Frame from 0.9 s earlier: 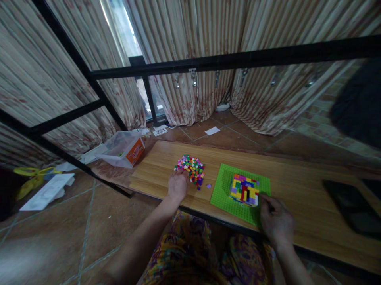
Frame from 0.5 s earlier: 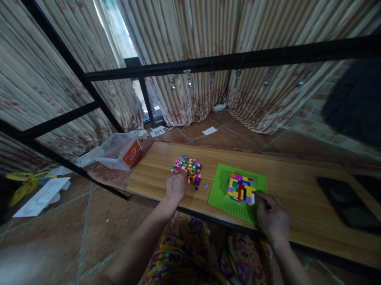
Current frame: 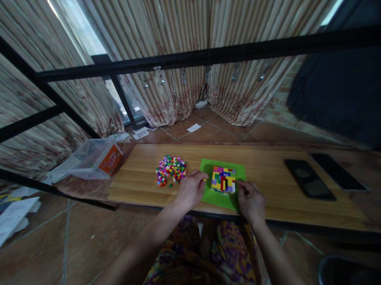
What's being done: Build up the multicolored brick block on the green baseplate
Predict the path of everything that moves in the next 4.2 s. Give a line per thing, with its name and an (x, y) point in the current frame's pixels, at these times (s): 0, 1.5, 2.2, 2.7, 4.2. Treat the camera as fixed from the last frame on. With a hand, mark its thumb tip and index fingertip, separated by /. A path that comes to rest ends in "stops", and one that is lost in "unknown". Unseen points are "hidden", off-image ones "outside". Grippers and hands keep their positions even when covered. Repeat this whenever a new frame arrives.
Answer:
left hand: (202, 181)/(209, 179) (215, 176)/(221, 174) (216, 180)/(218, 183) (215, 183)/(218, 183) (213, 182)/(216, 183)

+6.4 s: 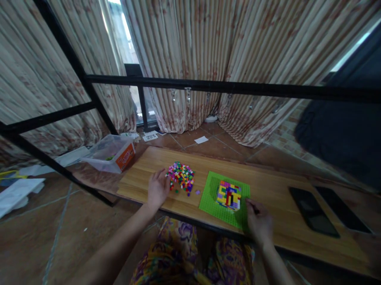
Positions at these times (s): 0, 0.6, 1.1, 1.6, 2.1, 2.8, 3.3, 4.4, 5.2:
left hand: (169, 178)/(170, 171) (158, 175)/(159, 171) stops
right hand: (247, 202)/(244, 201) (188, 176)/(185, 175) (186, 176)/(182, 176) (230, 196)/(229, 195) (231, 191)/(229, 190) (229, 190)/(229, 186) (228, 189)/(229, 185) (184, 183)/(182, 183) (182, 175)/(182, 176)

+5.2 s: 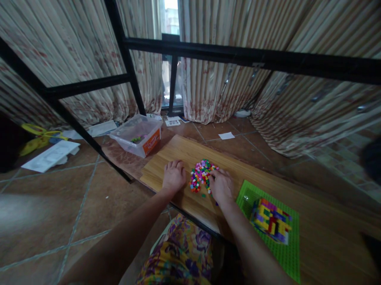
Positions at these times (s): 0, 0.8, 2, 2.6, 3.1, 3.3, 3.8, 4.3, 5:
right hand: (211, 176)/(209, 176) (242, 220)/(236, 215) (277, 219)/(269, 213) (279, 216)/(276, 216) (278, 217)/(275, 218) (278, 216)/(275, 217) (278, 217)/(274, 217) (277, 215)/(273, 216) (257, 214)/(252, 212)

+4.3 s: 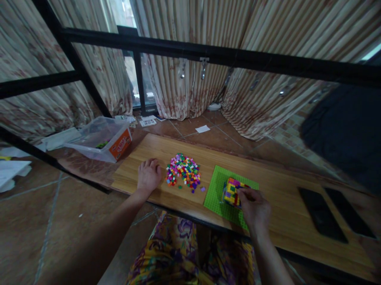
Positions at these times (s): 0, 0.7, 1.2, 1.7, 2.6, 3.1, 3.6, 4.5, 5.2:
right hand: (240, 190)/(239, 192) (223, 193)/(220, 192) (203, 180)/(199, 181) (202, 184)/(200, 185) (237, 194)/(237, 192) (241, 193)/(240, 192) (239, 192)/(238, 191) (244, 192)/(245, 191) (203, 204)/(199, 202)

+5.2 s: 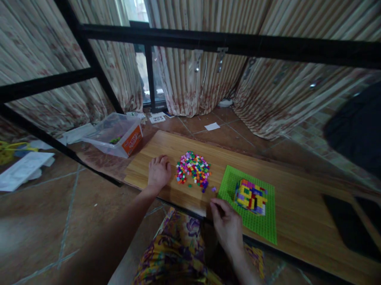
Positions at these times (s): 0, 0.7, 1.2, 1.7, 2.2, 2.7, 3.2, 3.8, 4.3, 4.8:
right hand: (213, 204)/(209, 202) (205, 186)/(203, 184) (208, 172)/(206, 170) (210, 173)/(208, 171) (209, 177)/(206, 173) (211, 173)/(209, 173) (210, 171)/(209, 172) (214, 178)/(211, 175) (260, 208)/(255, 200) (258, 194)/(255, 192)

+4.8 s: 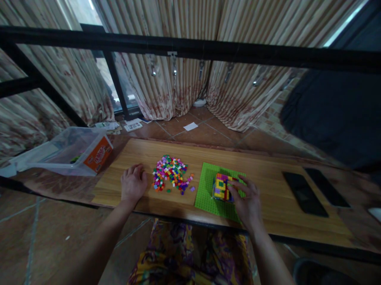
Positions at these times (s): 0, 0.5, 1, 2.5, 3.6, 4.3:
small blue brick: hidden hidden hidden hidden (182, 180) (202, 218)
small lime green brick: hidden hidden hidden hidden (184, 182) (206, 220)
left hand: (144, 172)/(144, 168) (144, 172)/(144, 168) (144, 172)/(144, 168) (144, 174)/(145, 169) (143, 173)/(143, 168) (207, 220)/(201, 217)
right hand: (231, 186)/(229, 184) (230, 187)/(228, 183) (233, 187)/(233, 180) (182, 172)/(177, 173) (182, 184)/(185, 181) (204, 224)/(204, 216)

